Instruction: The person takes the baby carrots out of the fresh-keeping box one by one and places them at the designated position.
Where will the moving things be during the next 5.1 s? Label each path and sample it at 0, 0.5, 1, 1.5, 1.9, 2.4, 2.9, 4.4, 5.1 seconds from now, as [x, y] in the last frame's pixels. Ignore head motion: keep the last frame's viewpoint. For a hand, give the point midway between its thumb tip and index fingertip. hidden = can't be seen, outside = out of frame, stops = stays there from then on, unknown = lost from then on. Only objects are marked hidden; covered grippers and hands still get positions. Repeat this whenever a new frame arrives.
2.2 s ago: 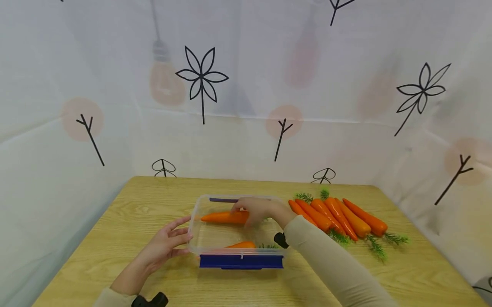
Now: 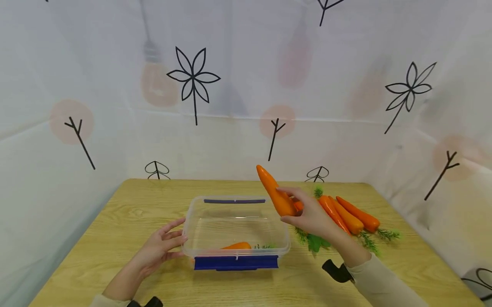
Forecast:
orange toy carrot with green leaves: [276, 193] [303, 204] [328, 214] [347, 225] [357, 241] [363, 252] [362, 253] hidden hidden
right hand: [286, 206] [313, 215] [338, 225] [357, 239] [365, 252] [372, 258] [375, 255] [289, 207] [250, 209]

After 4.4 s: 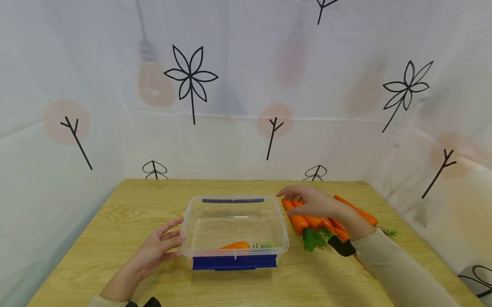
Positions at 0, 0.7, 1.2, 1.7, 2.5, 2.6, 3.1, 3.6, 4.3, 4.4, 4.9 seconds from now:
orange toy carrot with green leaves: [232, 248] [232, 248] [232, 248] [232, 248] [227, 232] [226, 233] [222, 224] [224, 204] [258, 189] [265, 189] [292, 197]
right hand: [288, 206] [248, 208] [234, 220] [235, 241] [239, 231] [239, 231] [235, 224] [238, 207] [270, 198] [275, 197] [304, 205]

